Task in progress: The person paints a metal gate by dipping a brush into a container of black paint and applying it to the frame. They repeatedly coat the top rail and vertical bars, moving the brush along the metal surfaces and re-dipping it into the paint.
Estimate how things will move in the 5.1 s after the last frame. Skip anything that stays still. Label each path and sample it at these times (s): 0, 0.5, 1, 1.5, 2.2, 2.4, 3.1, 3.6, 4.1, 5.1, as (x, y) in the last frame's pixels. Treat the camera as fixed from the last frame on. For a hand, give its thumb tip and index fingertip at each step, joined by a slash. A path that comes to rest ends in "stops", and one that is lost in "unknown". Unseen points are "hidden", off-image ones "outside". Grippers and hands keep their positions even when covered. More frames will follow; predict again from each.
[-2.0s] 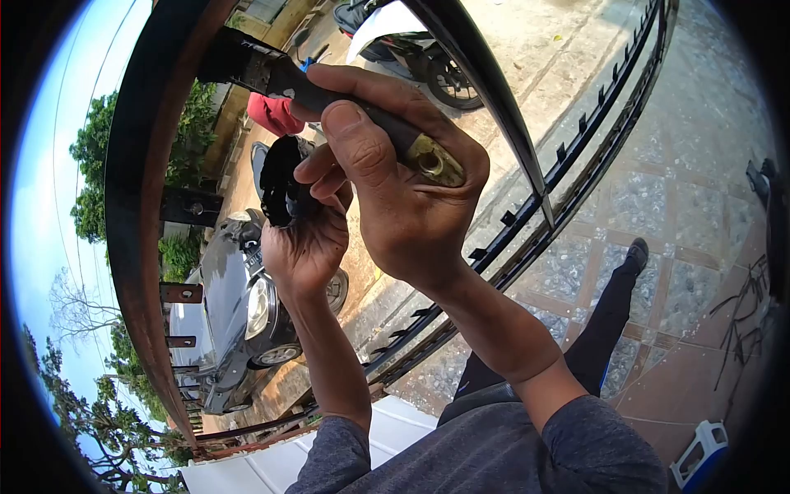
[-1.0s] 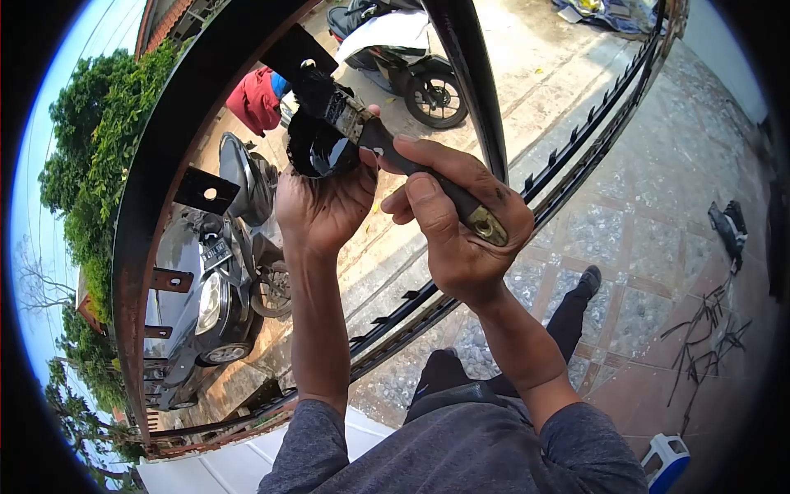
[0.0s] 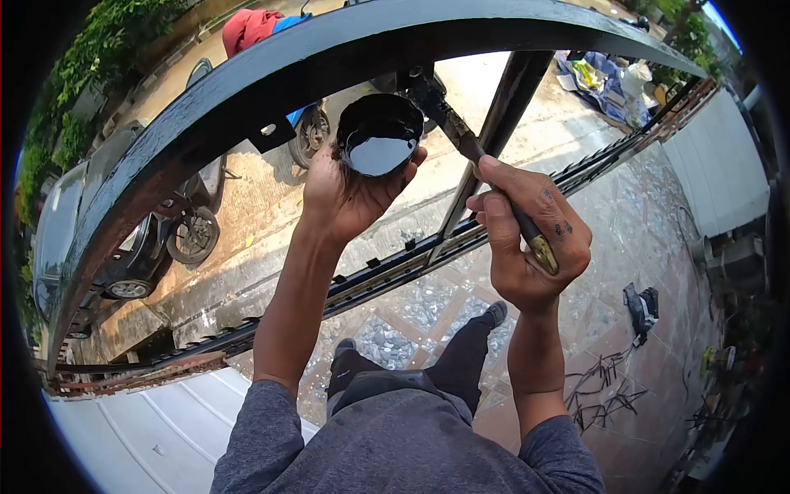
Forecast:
paintbrush with dark handle: (481, 161) (367, 208) (364, 245) (259, 319) (209, 348) (216, 326) (196, 279) (218, 272) (207, 281) (227, 294)
small container of black paint: (379, 136) (314, 187) (282, 177) (254, 253) (226, 247) (226, 228) (178, 226) (205, 221) (229, 224) (218, 213)
left hand: (344, 122)/(397, 113) (284, 175)/(324, 156) (250, 154)/(294, 139) (225, 239)/(254, 227) (208, 226)/(225, 220) (211, 207)/(227, 196) (179, 205)/(231, 192) (200, 195)/(233, 189) (205, 202)/(238, 195) (205, 197)/(242, 197)
right hand: (500, 191)/(490, 161) (396, 229)/(374, 198) (390, 279)/(387, 236) (258, 321)/(258, 305) (222, 373)/(206, 357) (237, 362)/(215, 334) (217, 322)/(208, 298) (239, 317)/(235, 282) (214, 287)/(201, 270) (244, 327)/(234, 304)

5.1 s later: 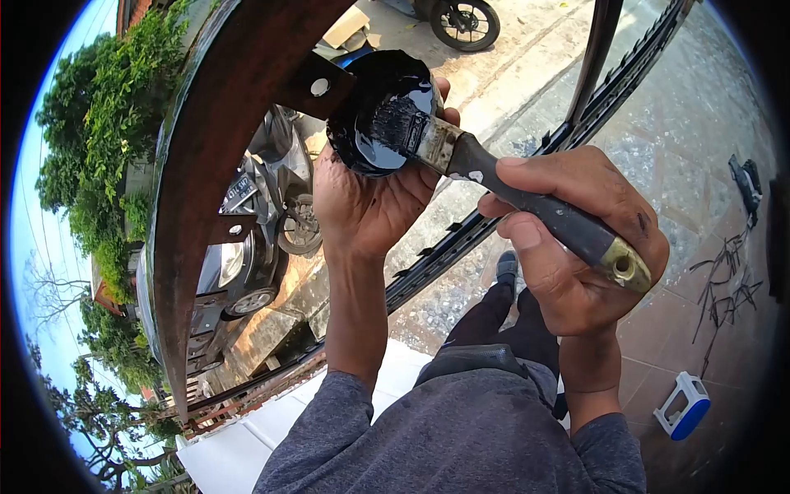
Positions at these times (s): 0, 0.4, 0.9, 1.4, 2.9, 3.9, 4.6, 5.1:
paintbrush with dark handle: (488, 170) (462, 117) (476, 140) (451, 134) (400, 184) (427, 183) (407, 172) (445, 166)
small container of black paint: (380, 114) (359, 125) (367, 132) (362, 128) (375, 110) (380, 111) (374, 113) (376, 105)
left hand: (350, 105)/(416, 76) (325, 106)/(393, 70) (340, 109)/(399, 81) (343, 109)/(401, 84) (330, 96)/(406, 73) (348, 105)/(410, 84) (327, 111)/(403, 89) (339, 105)/(412, 86)
right hand: (523, 216)/(515, 174) (535, 151)/(503, 95) (523, 174)/(506, 114) (506, 185)/(493, 117) (431, 234)/(431, 195) (468, 225)/(471, 186) (436, 223)/(429, 193) (452, 220)/(454, 179)

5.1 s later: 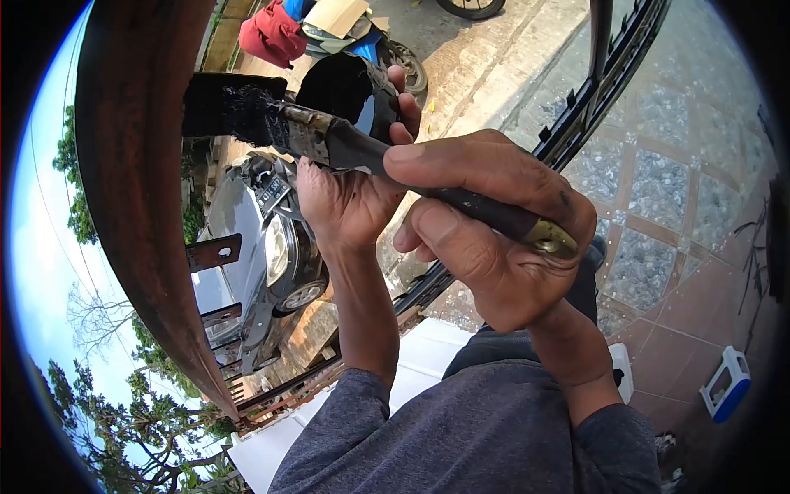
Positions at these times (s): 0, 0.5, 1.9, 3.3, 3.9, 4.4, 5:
paintbrush with dark handle: (383, 163) (378, 166) (520, 68) hidden outside (360, 21) (484, 112)
small container of black paint: (346, 96) (352, 101) (368, 112) (445, 3) (357, 129) (330, 133) (352, 132)
left hand: (309, 105)/(380, 66) (318, 109)/(376, 67) (339, 102)/(385, 69) (407, 3)/outside (326, 139)/(362, 83) (306, 144)/(336, 89) (323, 143)/(350, 94)
right hand: (410, 226)/(389, 179) (434, 214)/(413, 172) (595, 116)/(554, 47) unknown

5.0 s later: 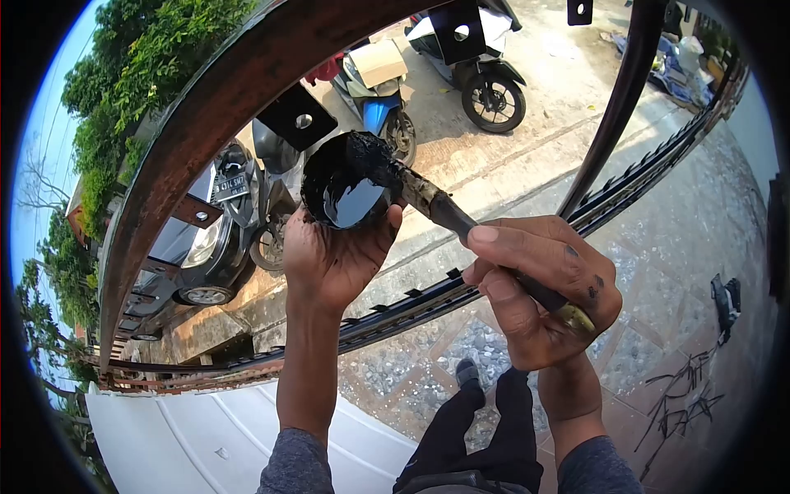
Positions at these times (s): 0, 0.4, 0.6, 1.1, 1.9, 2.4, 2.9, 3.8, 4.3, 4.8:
paintbrush with dark handle: (459, 222) (622, 188) (626, 181) (650, 132) (664, 179) (718, 134) (709, 75) (695, 62) (711, 83) (669, 100)
small container of black paint: (349, 183) (435, 169) (475, 178) (516, 162) (526, 169) (572, 161) (576, 133) (566, 120) (552, 102) (538, 81)
left hand: (323, 178)/(366, 154) (411, 159)/(461, 142) (448, 170)/(491, 156) (501, 158)/(535, 146) (510, 167)/(541, 154) (561, 151)/(582, 138) (566, 125)/(582, 117) (557, 113)/(574, 112) (543, 91)/(558, 90) (506, 94)/(533, 86)
right hand: (482, 274)/(477, 235) (645, 225)/(641, 192) (667, 202)/(639, 179) (663, 162)/(647, 130) (665, 207)/(664, 173) (730, 155)/(719, 124) (715, 91)/(705, 60) (706, 74)/(690, 52) (717, 99)/(706, 70) (669, 112)/(668, 70)

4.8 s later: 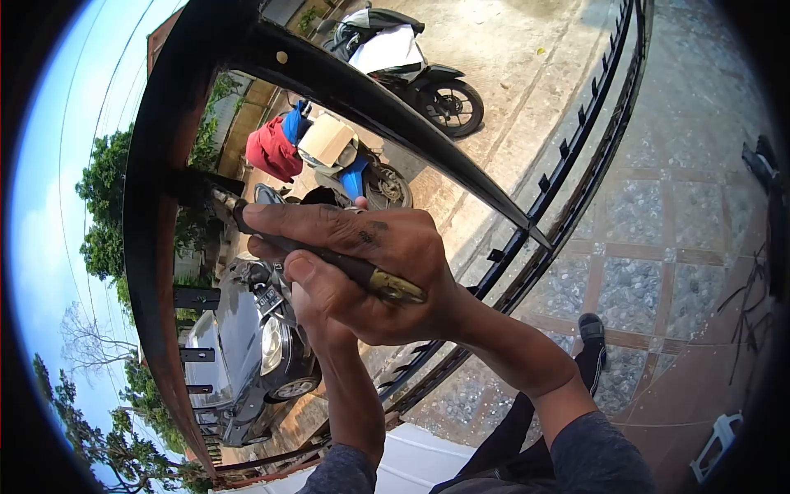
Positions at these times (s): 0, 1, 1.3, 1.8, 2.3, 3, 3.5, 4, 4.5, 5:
paintbrush with dark handle: (290, 245) (294, 166) (251, 253) (359, 262) (264, 179) (270, 307) (277, 453) outside outside (323, 307)
small container of black paint: (323, 199) (314, 241) (284, 264) (320, 254) (320, 266) (303, 278) (337, 365) (327, 425) (327, 394) (307, 254)
left hand: (298, 244)/(316, 215) (293, 240)/(321, 210) (278, 252)/(299, 229) (302, 247)/(328, 222) (303, 259)/(333, 241) (295, 273)/(318, 246) (298, 337)/(322, 329) (293, 387)/(312, 400) (301, 365)/(311, 378) (299, 246)/(325, 218)
right hand: (303, 259)/(264, 203) (301, 202)/(281, 141) (269, 286)/(237, 228) (359, 277)/(341, 220) (269, 183)/(234, 159) (285, 317)/(262, 278) (278, 454)/(272, 437) outside outside (361, 336)/(331, 284)

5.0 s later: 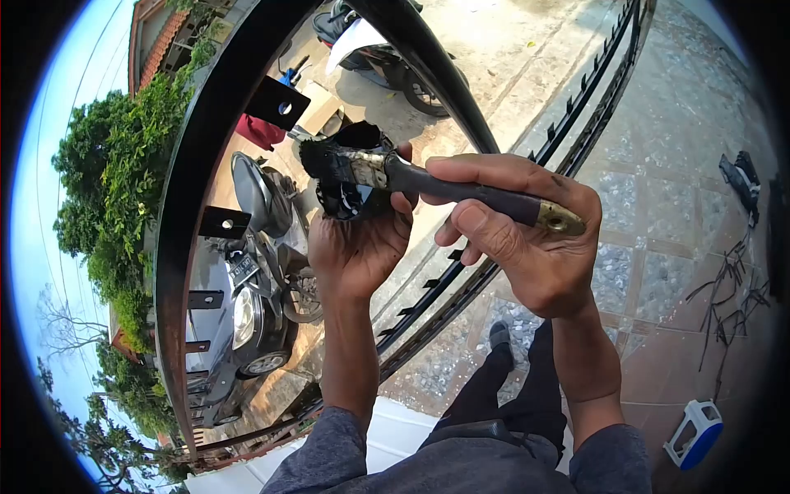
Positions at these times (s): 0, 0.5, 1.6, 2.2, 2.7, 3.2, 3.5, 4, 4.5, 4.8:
paintbrush with dark handle: (432, 186) (405, 76) (412, 126) (310, 153) (363, 126) (400, 89) (285, 204) (267, 254) (296, 235) (307, 245)
small container of black paint: (353, 179) (328, 145) (314, 166) (311, 168) (307, 170) (315, 166) (320, 169) (306, 199) (279, 225) (287, 227)
left hand: (344, 173)/(379, 145) (304, 146)/(344, 118) (296, 169)/(328, 143) (302, 176)/(331, 151) (299, 175)/(327, 148) (309, 173)/(336, 148) (306, 188)/(331, 164) (299, 198)/(324, 178) (287, 218)/(306, 203) (286, 218)/(304, 206)
right hand: (464, 212)/(446, 164) (437, 112)/(414, 77) (392, 152)/(414, 105) (320, 206)/(300, 176) (351, 154)/(358, 111) (386, 115)/(392, 77) (309, 250)/(304, 212) (296, 292)/(281, 267) (315, 262)/(303, 214) (322, 261)/(308, 236)

